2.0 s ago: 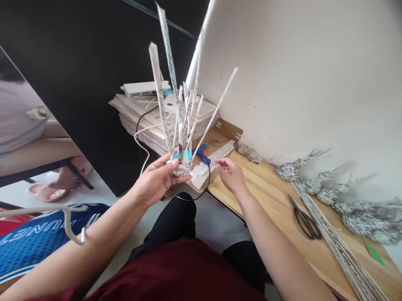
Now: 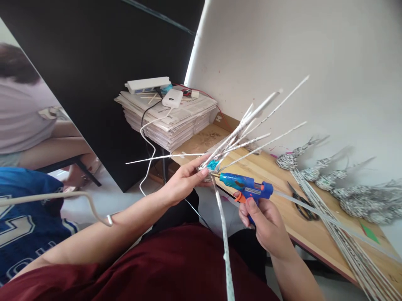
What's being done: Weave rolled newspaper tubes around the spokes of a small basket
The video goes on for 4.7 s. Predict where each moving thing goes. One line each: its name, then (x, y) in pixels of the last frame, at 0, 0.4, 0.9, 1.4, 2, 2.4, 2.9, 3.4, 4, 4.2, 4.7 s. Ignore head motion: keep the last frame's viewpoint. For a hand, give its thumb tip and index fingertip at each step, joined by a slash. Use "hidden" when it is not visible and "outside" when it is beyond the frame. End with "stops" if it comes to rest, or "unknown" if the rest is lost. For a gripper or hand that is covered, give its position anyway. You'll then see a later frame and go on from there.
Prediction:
small woven newspaper basket with spokes: (210, 169) (209, 170) (208, 170) (207, 170) (202, 166) (177, 152) (173, 151) (193, 160) (196, 162) (193, 160) (200, 165)
blue hot glue gun: (247, 188) (245, 193) (244, 195) (242, 195) (242, 188) (234, 154) (223, 147) (217, 147) (222, 152) (225, 154) (218, 157)
left hand: (212, 170)/(215, 158) (211, 169)/(214, 156) (209, 170)/(212, 155) (208, 170)/(211, 156) (202, 165)/(204, 154) (174, 150)/(179, 144) (172, 148)/(177, 142) (194, 155)/(198, 150) (199, 160)/(200, 152) (196, 160)/(199, 153) (199, 164)/(205, 158)
right hand: (247, 197)/(242, 207) (238, 206)/(238, 212) (237, 209)/(233, 199) (237, 207)/(233, 200) (236, 200)/(232, 192) (232, 160)/(232, 167) (205, 159)/(218, 156) (197, 157)/(211, 153) (208, 158)/(216, 159) (211, 161)/(219, 162) (205, 163)/(211, 163)

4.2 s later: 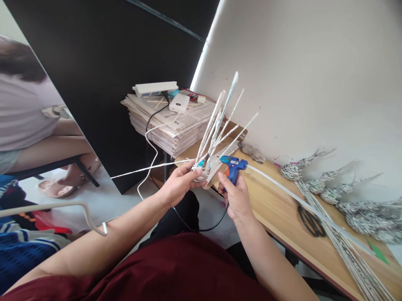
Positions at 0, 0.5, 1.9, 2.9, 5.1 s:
small woven newspaper basket with spokes: (200, 170) (208, 175) (201, 170) (201, 172) (197, 169)
blue hot glue gun: (234, 166) (227, 168) (235, 192) (230, 193) hidden
left hand: (204, 170)/(206, 162) (207, 174)/(212, 168) (206, 176)/(202, 159) (210, 180)/(206, 160) (202, 175)/(200, 159)
right hand: (219, 172)/(227, 172) (213, 173)/(218, 173) (227, 209)/(226, 208) (223, 207)/(222, 200) unknown

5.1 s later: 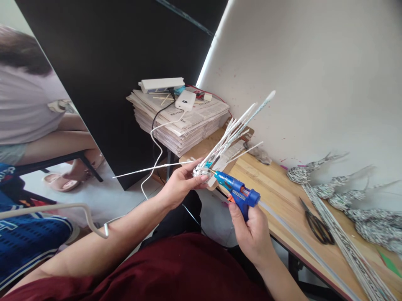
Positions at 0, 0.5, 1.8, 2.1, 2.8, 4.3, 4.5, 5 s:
small woven newspaper basket with spokes: (203, 171) (184, 156) hidden hidden (232, 195) (224, 192) (227, 194) (226, 194)
blue hot glue gun: hidden (246, 166) (220, 157) stops
rolled newspaper tube: hidden hidden hidden hidden hidden (394, 285) (390, 280) (400, 275)
left hand: (210, 177)/(207, 160) (187, 159)/(185, 146) unknown

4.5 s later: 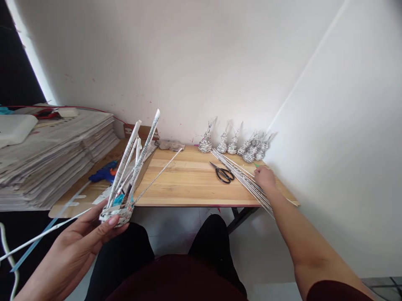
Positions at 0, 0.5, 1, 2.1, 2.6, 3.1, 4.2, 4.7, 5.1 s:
small woven newspaper basket with spokes: (117, 211) (118, 211) (121, 210) (124, 213) (126, 210) (160, 189) (107, 181) (150, 180) (158, 185)
rolled newspaper tube: (261, 176) (261, 170) (262, 181) (229, 158) (230, 148) (177, 201) (113, 230) (137, 222) (142, 227)
left hand: (120, 219)/(118, 200) (121, 219)/(117, 199) (124, 218)/(120, 199) (127, 217)/(125, 201) (129, 212)/(127, 198) (161, 189)/(160, 187) (100, 178)/(108, 174) (147, 182)/(149, 171) (157, 190)/(157, 173)
right hand: (252, 173)/(255, 170) (261, 171)/(260, 171) (257, 155)/(258, 160) (220, 139)/(218, 133) (219, 131)/(216, 123) (179, 206)/(178, 211) (235, 164)/(232, 165) (156, 188)/(151, 185) (155, 187)/(157, 187)

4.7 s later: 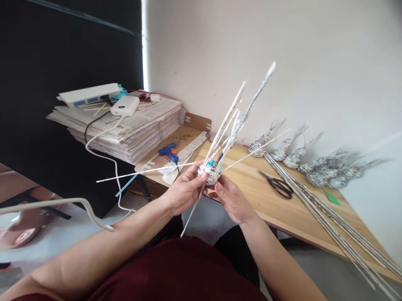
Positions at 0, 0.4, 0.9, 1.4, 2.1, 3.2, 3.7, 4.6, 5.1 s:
small woven newspaper basket with spokes: (209, 171) (214, 179) (222, 178) (224, 178) (214, 188) (205, 199) (206, 201) (205, 203) (205, 204)
rolled newspaper tube: (194, 205) (195, 210) (194, 200) (176, 195) (162, 195) (135, 201) (133, 202) stops
left hand: (209, 173)/(209, 163) (215, 183)/(214, 166) (210, 192)/(214, 170) (174, 166)/(173, 159) (156, 187)/(157, 177) (182, 208)/(183, 204) (191, 204)/(190, 202) stops
right hand: (214, 181)/(207, 175) (214, 180)/(213, 180) (223, 177)/(221, 174) (224, 179)/(223, 177) (219, 188)/(214, 186) (202, 203)/(203, 196) (201, 206)/(206, 195) (199, 210)/(206, 197) (197, 212)/(206, 199)

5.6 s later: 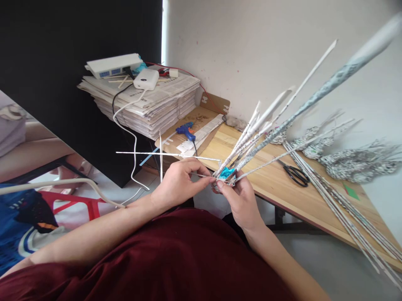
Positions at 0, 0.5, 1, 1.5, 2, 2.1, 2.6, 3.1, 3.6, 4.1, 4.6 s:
rolled newspaper tube: (161, 171) (162, 172) (161, 173) (161, 174) (162, 173) (162, 172) (157, 181) (163, 181) stops
left hand: (214, 177)/(209, 178) (213, 179)/(208, 178) (212, 181)/(211, 179) (210, 182)/(210, 181) (209, 183)/(206, 183) (209, 182)/(206, 182) (206, 183)/(222, 176) (213, 188)/(226, 171) (213, 185)/(222, 174) (212, 185)/(219, 175) (213, 188)/(220, 177)
right hand: (218, 180)/(224, 175) (219, 179)/(221, 175) (219, 186)/(221, 173) (219, 185)/(220, 175) (216, 185)/(219, 175) (216, 185)/(218, 175) (217, 185)/(217, 174) (218, 185)/(218, 175) (223, 187)/(229, 172) (223, 188)/(229, 180) (231, 182)/(229, 181)

